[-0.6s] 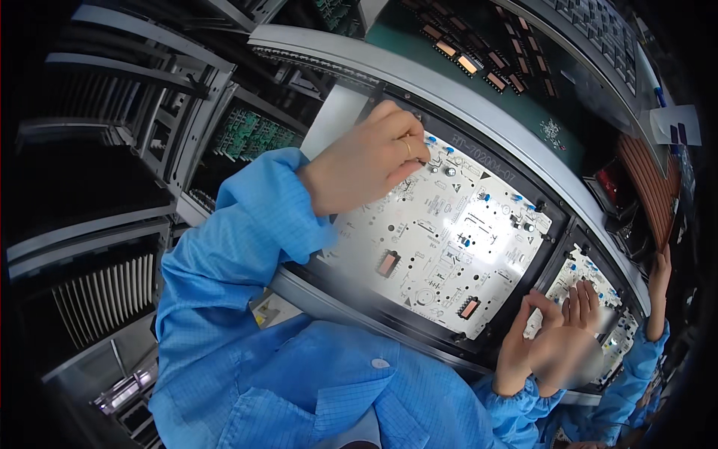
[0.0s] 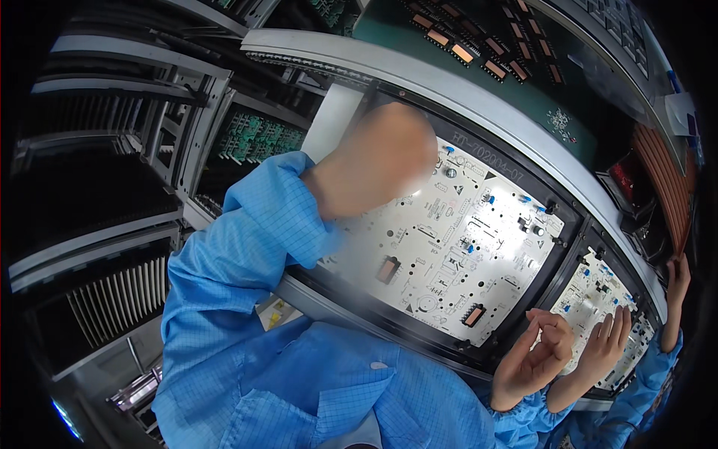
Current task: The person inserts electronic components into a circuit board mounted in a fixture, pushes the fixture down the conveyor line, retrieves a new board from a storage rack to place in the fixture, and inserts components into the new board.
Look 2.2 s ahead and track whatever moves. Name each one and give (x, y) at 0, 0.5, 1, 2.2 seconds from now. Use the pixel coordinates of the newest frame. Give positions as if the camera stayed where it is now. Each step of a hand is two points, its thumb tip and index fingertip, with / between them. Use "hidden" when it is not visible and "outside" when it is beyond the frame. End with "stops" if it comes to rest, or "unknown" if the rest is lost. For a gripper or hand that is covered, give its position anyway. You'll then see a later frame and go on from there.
small black cylindrical capacitor: (433, 163) (438, 164) hidden (450, 169)
small electronic component: (530, 315) (523, 312) (517, 312) (465, 216)
left hand: (423, 170)/(432, 159) (422, 171)/(432, 160) (418, 176)/(432, 165) (341, 121)/(356, 109)
right hand: (536, 326)/(548, 325) (531, 325)/(541, 320) (524, 323)/(532, 319) (477, 224)/(488, 203)

